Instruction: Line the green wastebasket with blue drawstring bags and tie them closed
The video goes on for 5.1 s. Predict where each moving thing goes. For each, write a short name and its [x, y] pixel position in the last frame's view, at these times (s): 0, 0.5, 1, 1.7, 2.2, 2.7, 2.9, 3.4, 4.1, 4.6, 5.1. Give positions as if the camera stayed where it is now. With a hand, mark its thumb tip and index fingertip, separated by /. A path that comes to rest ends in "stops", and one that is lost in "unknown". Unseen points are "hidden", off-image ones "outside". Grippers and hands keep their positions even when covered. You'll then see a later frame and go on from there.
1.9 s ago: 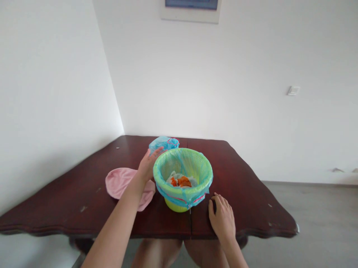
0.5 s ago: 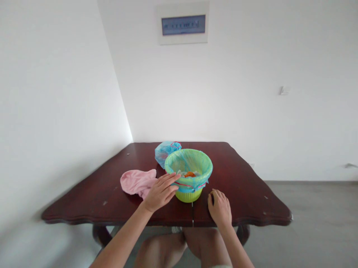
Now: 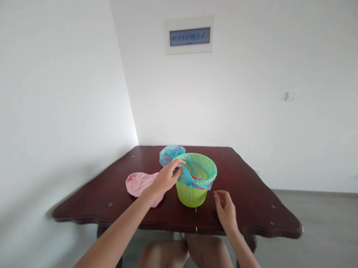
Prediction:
blue drawstring trash bag: [195, 173] [195, 170] [197, 176] [195, 168] [192, 162] [196, 159] [197, 161] [202, 171] [195, 165] [194, 193] [184, 197]
left hand: [182, 170]/[185, 167] [192, 173]/[192, 175] [181, 165]/[181, 167] [166, 151]/[171, 150] [173, 143]/[176, 145] [164, 136]/[165, 137] [163, 134]/[165, 134] [171, 116]/[168, 135] [170, 114]/[182, 110] [185, 147]/[196, 146] [180, 142]/[176, 125]
right hand: [215, 195]/[214, 194] [205, 189]/[203, 190] [221, 168]/[227, 176] [225, 156]/[219, 146] [217, 156]/[216, 158] [237, 156]/[230, 155] [243, 158]/[237, 157] [245, 150]/[257, 158] [246, 124]/[222, 122] [184, 165]/[182, 155] [181, 176]/[176, 178]

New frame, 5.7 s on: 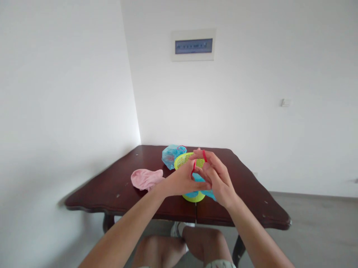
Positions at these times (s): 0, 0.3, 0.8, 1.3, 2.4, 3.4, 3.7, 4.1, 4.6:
blue drawstring trash bag: [201, 188] [196, 186] [191, 197] [195, 189] [199, 182] [182, 182] [200, 176] [194, 180] [188, 167]
left hand: [212, 186]/[208, 153] [209, 192]/[217, 164] [202, 183]/[203, 199] [186, 167]/[188, 182] [188, 166]/[189, 180] [204, 212]/[219, 201] [195, 203]/[204, 208] [193, 190]/[194, 193] [177, 191]/[181, 182]
right hand: [204, 163]/[195, 154] [191, 176]/[176, 170] [183, 180]/[172, 183] [198, 172]/[198, 159] [199, 191]/[199, 185] [199, 174]/[198, 177] [213, 157]/[219, 166] [198, 179]/[197, 187] [194, 168]/[193, 162]

